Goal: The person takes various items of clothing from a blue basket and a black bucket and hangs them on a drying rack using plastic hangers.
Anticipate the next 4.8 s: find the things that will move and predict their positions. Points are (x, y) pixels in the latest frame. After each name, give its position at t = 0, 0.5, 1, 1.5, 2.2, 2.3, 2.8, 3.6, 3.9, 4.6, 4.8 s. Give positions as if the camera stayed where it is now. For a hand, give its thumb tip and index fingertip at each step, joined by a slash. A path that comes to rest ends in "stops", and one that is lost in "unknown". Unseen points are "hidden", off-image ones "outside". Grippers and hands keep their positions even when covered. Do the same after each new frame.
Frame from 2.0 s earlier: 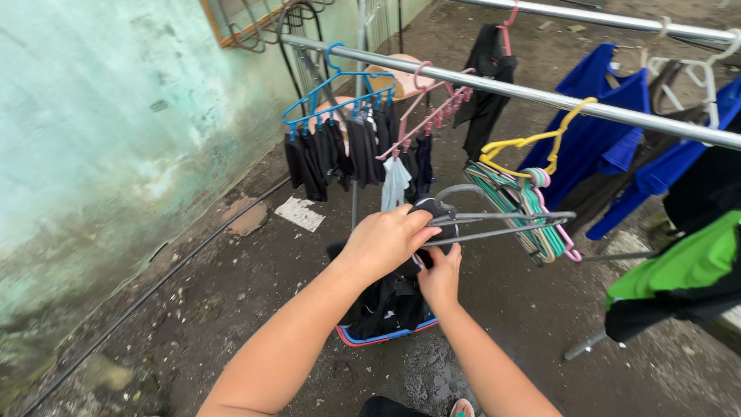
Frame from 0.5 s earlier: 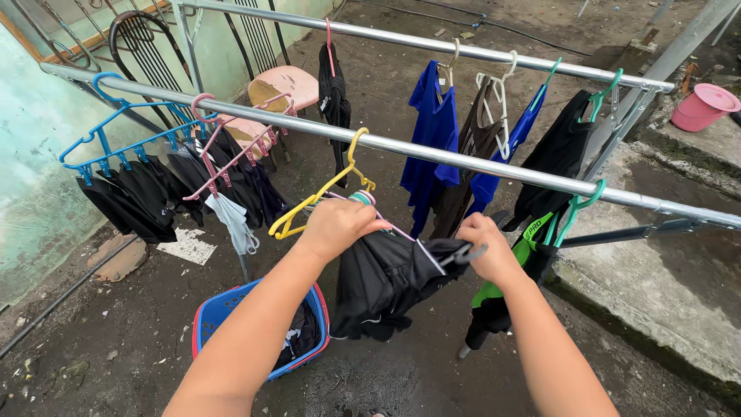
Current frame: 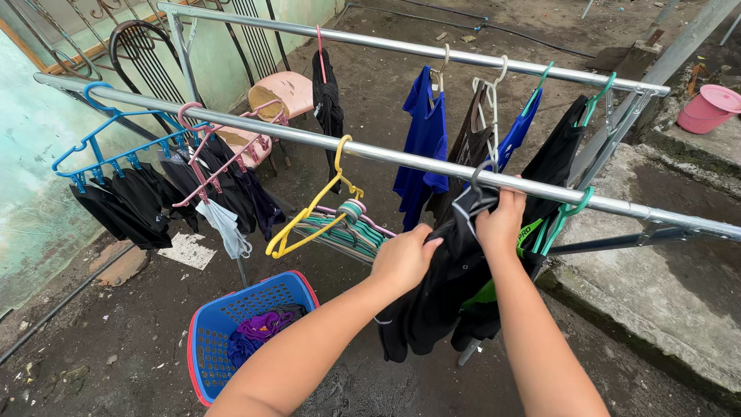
black garment with white trim: (440, 284) (454, 257) (515, 275) stops
gray plastic hanger: (477, 199) (489, 203) (492, 190) stops
plain black garment: hidden (291, 344) (291, 344) (291, 344) (290, 369) (291, 370) (283, 360) (198, 307) (185, 304) (134, 282) (138, 277)
left hand: (439, 242)/(425, 239) (446, 258)/(439, 236) (386, 268)/(380, 258) (215, 313)/(215, 307) (221, 353)/(217, 342) (225, 353)/(220, 345) (222, 367)/(217, 355) (205, 312)/(178, 297) (159, 345)/(122, 281) (143, 258)/(155, 257) (121, 259)/(135, 260)
right hand: (487, 210)/(490, 184) (469, 218)/(489, 207) (402, 237)/(407, 233) (252, 295)/(253, 291) (291, 355)/(292, 350) (293, 362)/(291, 353) (285, 359)/(289, 355) (208, 268)/(170, 302) (211, 264)/(195, 277) (113, 263)/(129, 258) (141, 254)/(149, 249)

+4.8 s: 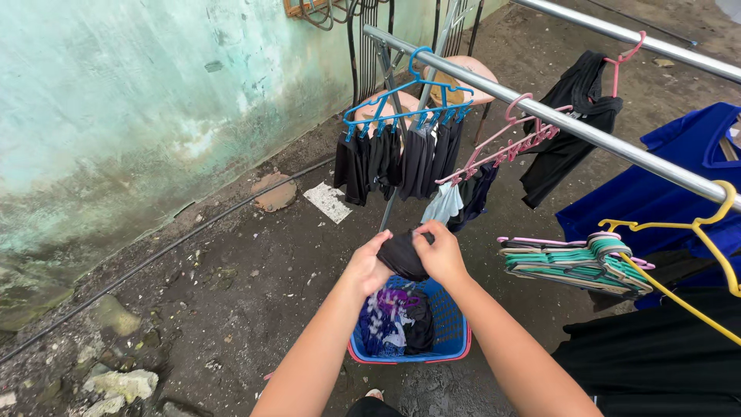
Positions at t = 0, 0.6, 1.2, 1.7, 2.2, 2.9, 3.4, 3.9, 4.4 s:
plain black garment: (403, 255) (417, 245) (433, 247) (433, 263) (423, 250) (464, 302) (464, 274) (451, 301) (436, 340)
left hand: (383, 231)/(391, 235) (362, 207)/(352, 210) (326, 184)/(326, 183) (450, 235)/(441, 229) (404, 168)/(378, 176) (454, 287)/(449, 289) (470, 273)/(472, 271) (470, 257)/(462, 253) (436, 308)/(423, 295)
right hand: (415, 238)/(419, 235) (472, 244)/(480, 226) (537, 199)/(539, 199) (456, 213)/(454, 203) (490, 289)/(489, 288) (490, 235)/(472, 234) (507, 254)/(500, 255) (573, 284)/(571, 283) (591, 282)/(600, 281)

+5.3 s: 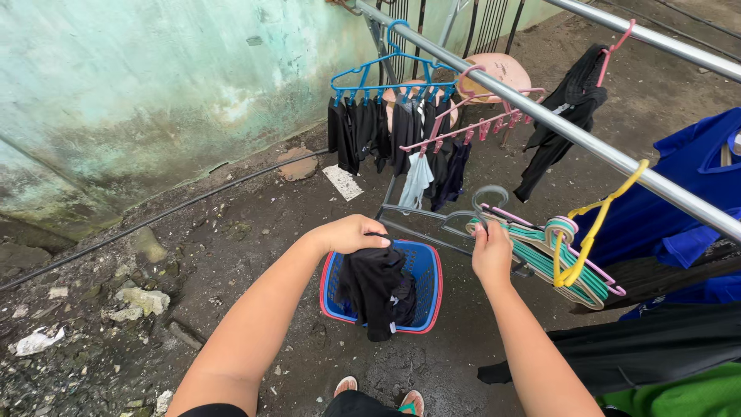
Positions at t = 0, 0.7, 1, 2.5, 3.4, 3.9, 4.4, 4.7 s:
plain black garment: (373, 284) (329, 285) (342, 274) (378, 252) (525, 340) (611, 341) (664, 390) outside
gray plastic hanger: (463, 226) (390, 229) (389, 209) (392, 213) (637, 275) (694, 276) outside outside
left hand: (386, 244)/(385, 243) (372, 216)/(369, 215) (369, 216)/(351, 211) (369, 216)/(349, 212) (575, 300)/(556, 294) (648, 300)/(625, 302) (709, 376)/(685, 321) (607, 358)/(592, 315)
right hand: (477, 226)/(480, 228) (395, 226)/(400, 227) (396, 236)/(404, 240) (453, 270)/(454, 235) (640, 259)/(651, 255) (692, 256)/(689, 259) outside outside

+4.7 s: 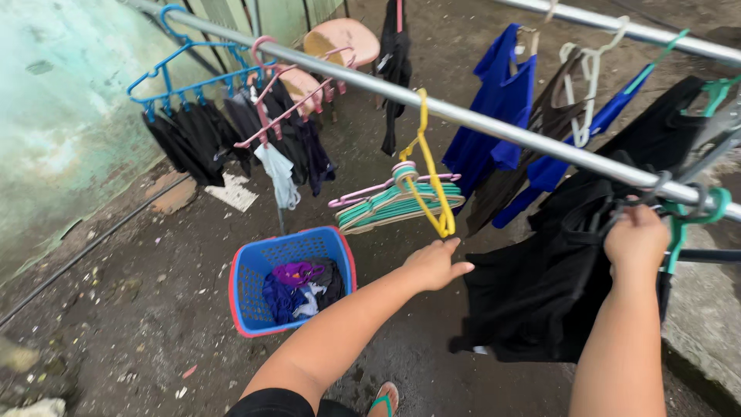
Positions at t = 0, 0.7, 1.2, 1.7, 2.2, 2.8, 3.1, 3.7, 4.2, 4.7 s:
dark purple garment: (328, 292) (328, 292) (328, 292) (330, 304) (316, 310) (271, 263) (235, 223) (187, 253) (190, 266) (235, 274)
left hand: (471, 264)/(456, 233) (261, 256)/(260, 235) (249, 283)/(249, 268) (251, 289)/(249, 278) (258, 298)/(252, 283) (268, 305)/(254, 274) (265, 268)/(257, 247) (190, 194)/(180, 190) (186, 209)/(199, 224) (229, 230)/(246, 211)
right hand: (624, 210)/(624, 202) (341, 235)/(341, 228) (315, 277)/(315, 276) (333, 312)/(335, 299) (319, 306)/(322, 302) (281, 220)/(282, 225) (221, 153)/(217, 161) (233, 212)/(209, 183) (197, 205)/(186, 190) (259, 250)/(251, 238)

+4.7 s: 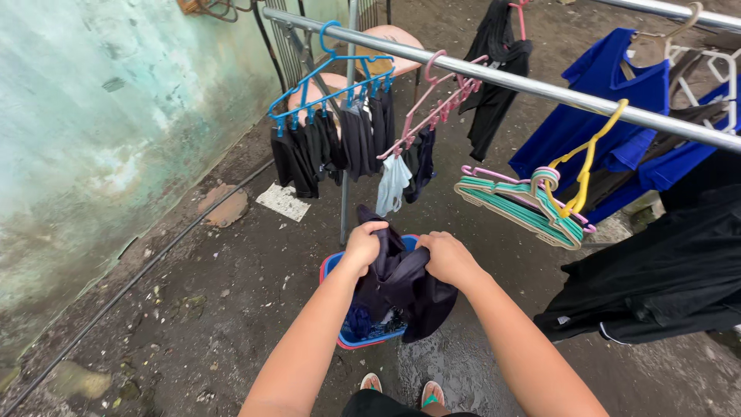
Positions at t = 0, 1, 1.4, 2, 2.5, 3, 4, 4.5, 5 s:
dark purple garment: (403, 284) (419, 264) (418, 265) (389, 254) (363, 274) (376, 276) (391, 297) (411, 283) (399, 290)
beige plastic hanger: (521, 214) (556, 204) (486, 235) (434, 178) (393, 181) (404, 235) (399, 258) (406, 254) (409, 268)
left hand: (375, 242)/(386, 224) (395, 227)/(405, 210) (394, 225)/(398, 197) (407, 193)/(397, 182) (370, 197)/(355, 193) (392, 252)/(373, 251) (351, 252)/(352, 242) (376, 255)/(375, 247) (390, 259)/(378, 248)
right hand: (430, 261)/(418, 250) (550, 208)/(555, 199) (484, 238)/(485, 232) (442, 190)/(448, 182) (408, 246)/(402, 238) (427, 210)/(415, 201) (417, 264)/(401, 246) (428, 261)/(411, 239) (433, 270)/(413, 257)

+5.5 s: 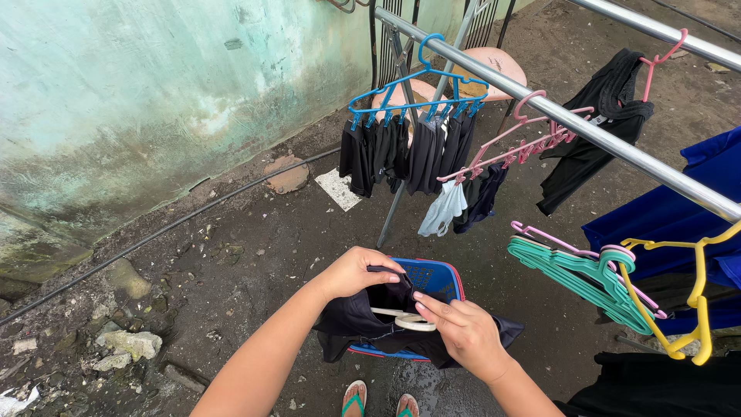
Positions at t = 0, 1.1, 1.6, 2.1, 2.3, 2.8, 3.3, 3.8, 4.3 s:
dark purple garment: (388, 324) (400, 321) (409, 297) (407, 261) (434, 246) (480, 224) (444, 170) (469, 184) (469, 184)
beige plastic hanger: (408, 317) (406, 275) (446, 246) (454, 197) (503, 165) (524, 121) (491, 101) (491, 101) hidden
left hand: (395, 283)/(403, 273) (387, 261)/(383, 250) (395, 235)/(395, 212) (416, 230)/(404, 213) (461, 202)/(449, 188) (485, 162)/(473, 156) (457, 162)/(431, 135) (398, 227)/(383, 202) (369, 290)/(369, 278)
right hand: (439, 322)/(420, 304) (420, 298)/(418, 280) (451, 263)/(457, 246) (458, 214)/(470, 198) (499, 183)/(519, 167) (520, 166)/(541, 150) (501, 192)/(513, 182) (453, 228)/(460, 214) (411, 291)/(407, 290)

